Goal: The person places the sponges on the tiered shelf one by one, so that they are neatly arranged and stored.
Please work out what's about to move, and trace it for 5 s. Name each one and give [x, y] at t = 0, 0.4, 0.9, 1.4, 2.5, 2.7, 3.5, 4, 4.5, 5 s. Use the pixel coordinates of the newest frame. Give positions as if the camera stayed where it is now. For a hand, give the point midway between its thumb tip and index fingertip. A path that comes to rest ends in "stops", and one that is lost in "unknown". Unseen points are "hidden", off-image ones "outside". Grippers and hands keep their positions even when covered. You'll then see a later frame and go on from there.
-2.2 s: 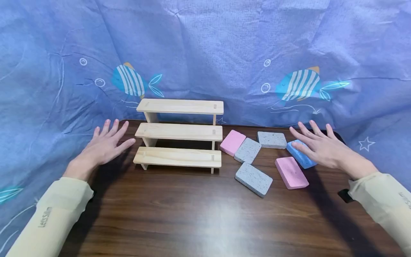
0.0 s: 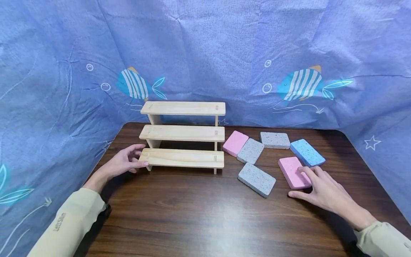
pink sponge: [294, 172] [288, 168] [288, 167] [288, 165] [282, 159] [276, 155] [251, 132] [233, 120] [193, 100] [172, 97]
right hand: [297, 184] [295, 179] [297, 174] [299, 173] [296, 161] [289, 156] [266, 131] [244, 119] [207, 97] [182, 94]

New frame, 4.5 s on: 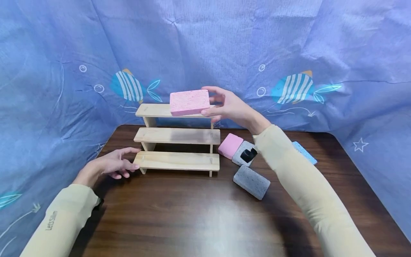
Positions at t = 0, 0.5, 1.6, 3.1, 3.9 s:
pink sponge: [189, 102] [168, 99] [161, 104] stops
right hand: [203, 99] [178, 96] [169, 101] [169, 102] [177, 101]

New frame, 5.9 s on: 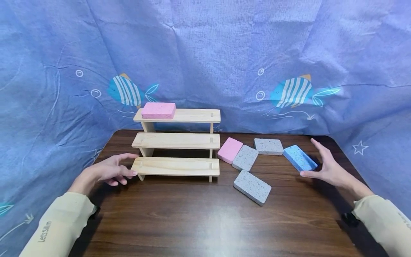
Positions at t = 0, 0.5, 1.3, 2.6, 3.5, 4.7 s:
blue sponge: [300, 158] [300, 158] [299, 158] [301, 148] [302, 141] [271, 133]
right hand: [310, 156] [308, 162] [307, 161] [310, 151] [312, 142] [285, 132]

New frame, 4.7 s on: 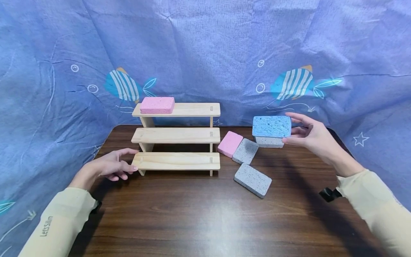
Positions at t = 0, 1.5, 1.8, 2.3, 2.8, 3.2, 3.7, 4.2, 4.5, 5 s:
blue sponge: [272, 126] [228, 107] [218, 107] [209, 107] [201, 108] [197, 106] [193, 109] stops
right hand: [286, 126] [243, 105] [230, 104] [222, 104] [213, 106] [209, 102] [203, 107] [202, 107] [203, 106] [208, 107]

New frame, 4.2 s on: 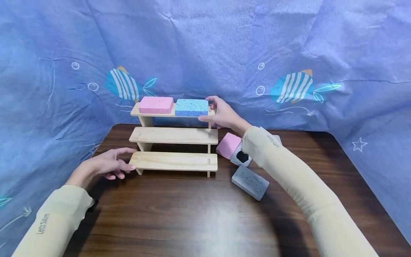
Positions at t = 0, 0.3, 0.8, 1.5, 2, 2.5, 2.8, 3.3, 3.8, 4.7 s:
right hand: [202, 107] [202, 107] [207, 108] [263, 121] [280, 137] [280, 143] [277, 146] stops

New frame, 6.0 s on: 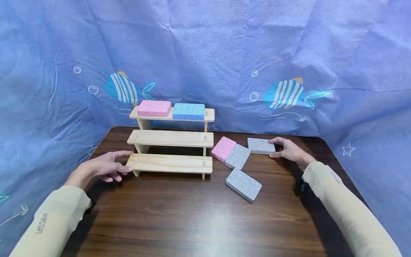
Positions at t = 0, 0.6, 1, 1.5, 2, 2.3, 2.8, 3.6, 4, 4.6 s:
gray speckled sponge: [261, 146] [261, 146] [260, 145] [260, 146] [260, 146] [259, 146] [259, 146] [267, 131] [266, 112] [243, 95]
right hand: [270, 149] [271, 145] [271, 146] [271, 145] [270, 146] [270, 146] [271, 146] [279, 132] [278, 116] [258, 100]

